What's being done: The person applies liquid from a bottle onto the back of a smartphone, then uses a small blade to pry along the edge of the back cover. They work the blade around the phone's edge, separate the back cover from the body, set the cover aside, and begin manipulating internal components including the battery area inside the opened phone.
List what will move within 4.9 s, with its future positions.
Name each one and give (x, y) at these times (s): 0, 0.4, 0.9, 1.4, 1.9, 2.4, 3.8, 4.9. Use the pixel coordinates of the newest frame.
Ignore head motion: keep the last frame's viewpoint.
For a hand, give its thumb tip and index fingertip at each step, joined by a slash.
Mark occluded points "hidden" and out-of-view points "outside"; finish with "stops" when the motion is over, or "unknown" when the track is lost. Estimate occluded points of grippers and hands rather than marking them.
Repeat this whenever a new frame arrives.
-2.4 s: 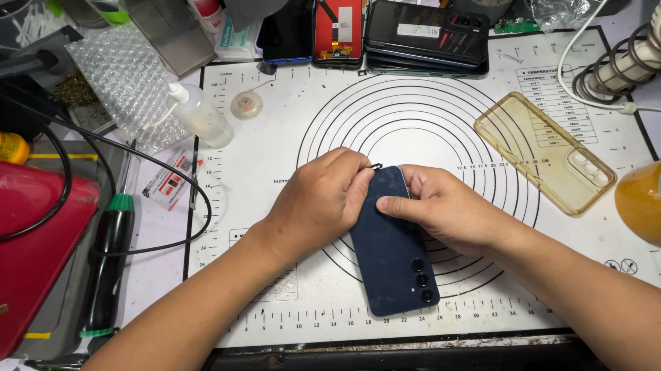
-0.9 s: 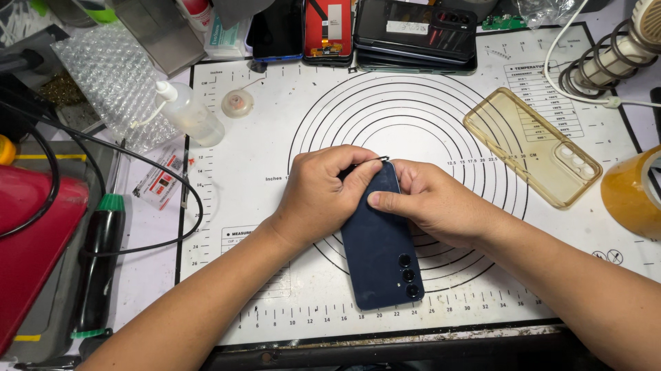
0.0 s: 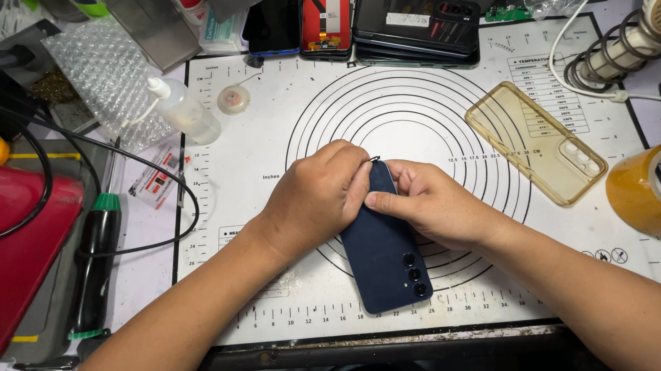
double-edge razor blade: (372, 160) (365, 157) (364, 158) (362, 158) (365, 156) (363, 160) (354, 165) (351, 168)
left hand: (366, 167)/(365, 165) (365, 164)/(364, 170) (365, 162)/(361, 173) (364, 163)/(362, 173) (367, 160)/(360, 170) (366, 166)/(359, 174) (352, 172)/(348, 178) (354, 176)/(347, 187)

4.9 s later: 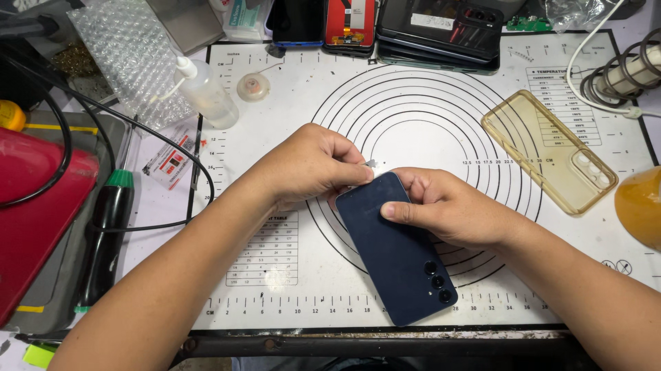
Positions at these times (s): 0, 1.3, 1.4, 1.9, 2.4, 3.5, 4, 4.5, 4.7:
dark blue smartphone: (396, 249) (400, 239) (398, 236) (408, 228) (407, 235) (413, 246) (413, 248) stops
double-edge razor blade: (367, 165) (369, 165) (369, 162) (387, 145) (388, 150) (403, 167) stops
thin printed plastic card: (170, 162) (170, 162) (171, 159) (175, 144) (119, 167) (408, 134) (404, 139) (399, 151) (401, 148)
left hand: (369, 172)/(360, 184) (364, 164)/(338, 144) (278, 169)/(253, 156) (192, 169)/(154, 138) (157, 204)/(157, 174) (390, 163)/(385, 161) (387, 169)/(374, 173) (386, 177)/(382, 179) (385, 174)/(382, 176)
right hand: (385, 207)/(368, 203) (390, 198)/(373, 194) (388, 189)/(371, 191) (394, 148)/(379, 166) (402, 150)/(390, 174) (415, 165)/(395, 182) (412, 165)/(390, 185) (410, 166)/(381, 180) (409, 167)/(381, 182)

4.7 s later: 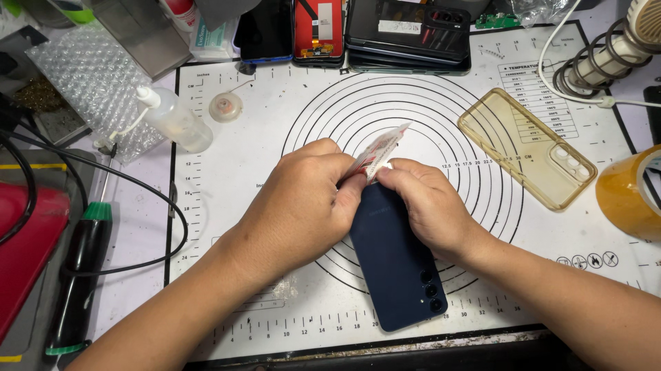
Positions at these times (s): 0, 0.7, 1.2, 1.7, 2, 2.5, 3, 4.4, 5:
dark blue smartphone: (396, 255) (395, 257) (392, 252) (393, 255) (391, 257) (392, 258) (395, 260) (430, 209) (387, 207)
double-edge razor blade: (380, 170) (378, 175) (371, 174) (365, 178) (364, 178) (363, 179) (363, 182) hidden (226, 189)
thin printed plastic card: (376, 154) (375, 155) (362, 137) (352, 143) (350, 144) (349, 145) (353, 150) (345, 155) (314, 179)
left hand: (362, 181)/(360, 183) (362, 183)/(354, 187) (357, 179)/(350, 149) (355, 188)/(347, 166) (355, 192)/(337, 172) (359, 194)/(334, 175) (364, 201)/(341, 178) (244, 184)/(224, 138) (338, 197)/(337, 209)
right hand: (387, 170)/(361, 187) (392, 171)/(366, 191) (381, 203)/(364, 191) (375, 210)/(366, 201) (373, 213)/(361, 202) (372, 214)/(360, 203) (373, 218)/(359, 204) (381, 184)/(374, 177) (366, 255)/(362, 171)

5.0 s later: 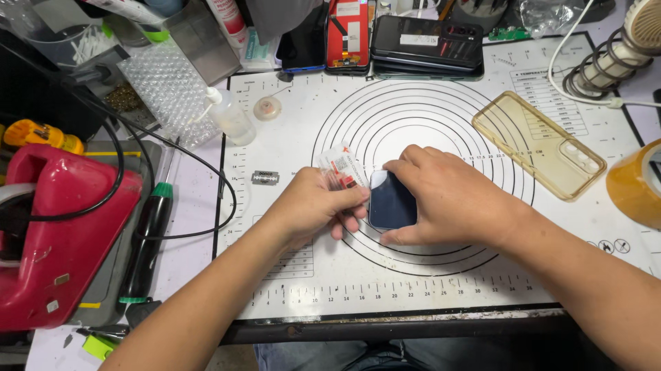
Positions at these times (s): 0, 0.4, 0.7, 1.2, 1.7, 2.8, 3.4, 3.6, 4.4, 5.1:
dark blue smartphone: (408, 200) (407, 204) (406, 207) (405, 214) (406, 224) (417, 225) stops
thin printed plastic card: (343, 172) (350, 177) (350, 177) (352, 175) (357, 175) (353, 206) (374, 202) (383, 199) (404, 184) (421, 178)
left hand: (363, 191)/(362, 202) (367, 191)/(365, 213) (366, 190)/(365, 213) (368, 189)/(366, 210) (370, 196)/(353, 219) (366, 223)/(355, 230) (379, 217)/(374, 220) (381, 215)/(376, 220) (399, 203)/(381, 216) (413, 194)/(395, 203)
right hand: (388, 243)/(385, 167) (383, 241)/(389, 173) (383, 246)/(387, 179) (382, 251)/(381, 185) (386, 262)/(379, 192) (398, 265)/(418, 190) (400, 274)/(417, 194) (401, 275)/(416, 194) (402, 274)/(422, 194) (406, 278)/(425, 194)

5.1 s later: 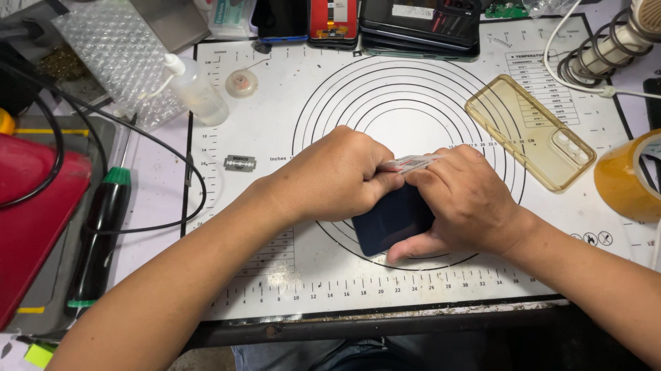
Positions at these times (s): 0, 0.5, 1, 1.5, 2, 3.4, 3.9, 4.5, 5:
dark blue smartphone: (403, 216) (398, 214) (400, 195) (393, 186) (391, 182) (464, 138) (475, 137) stops
thin printed plastic card: (409, 164) (355, 174) (335, 157) (343, 147) (339, 169) (464, 196) (432, 187) (423, 181) (422, 186)
left hand: (400, 181)/(381, 191) (359, 199)/(351, 201) (354, 182)/(344, 205) (359, 172)/(350, 193) (361, 193)/(352, 216) (389, 189)/(416, 179) (450, 181)/(432, 165) (440, 170)/(432, 158) (440, 174)/(442, 158)
right hand: (390, 269)/(412, 181) (389, 268)/(402, 175) (385, 251)/(393, 155) (366, 231)/(368, 152) (364, 226)/(369, 155) (419, 143)/(469, 108) (407, 163)/(487, 109) (439, 154)/(498, 116) (455, 164)/(492, 119)

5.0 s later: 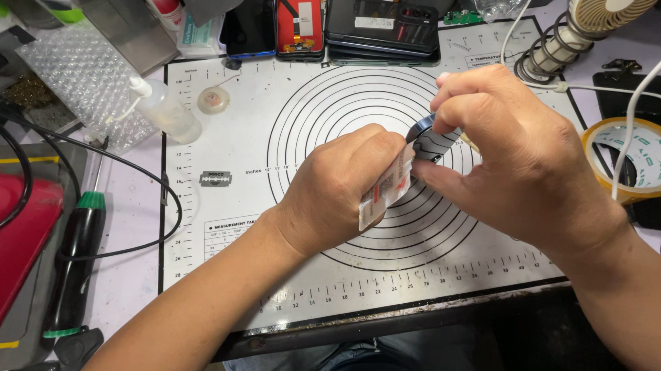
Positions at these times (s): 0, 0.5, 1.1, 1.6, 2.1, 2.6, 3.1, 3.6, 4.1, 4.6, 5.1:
dark blue smartphone: (431, 140) (431, 140) (414, 156) (414, 150) (408, 151) (407, 149) (398, 151) (415, 134) (409, 138) (415, 138) (416, 140)
thin printed plastic card: (387, 188) (398, 190) (386, 195) (387, 201) (383, 201) (379, 204) (374, 179) (384, 176) (392, 189) (389, 199) (389, 202)
left hand: (405, 175)/(403, 160) (415, 185)/(400, 170) (407, 186)/(391, 178) (405, 196)/(389, 181) (401, 191)/(386, 187) (394, 198)/(383, 193) (389, 186)/(385, 180) (383, 193)/(362, 200) (396, 179)/(381, 192) (388, 189)/(378, 204) (378, 210)/(375, 206)
right hand: (417, 164)/(442, 121) (433, 161)/(440, 123) (412, 142)/(441, 131) (417, 146)/(441, 133) (414, 140)/(431, 124) (415, 137)/(432, 123) (403, 121)/(412, 96) (392, 123)/(417, 111) (404, 126)/(425, 115) (405, 130)/(422, 117) (409, 134)/(424, 122)

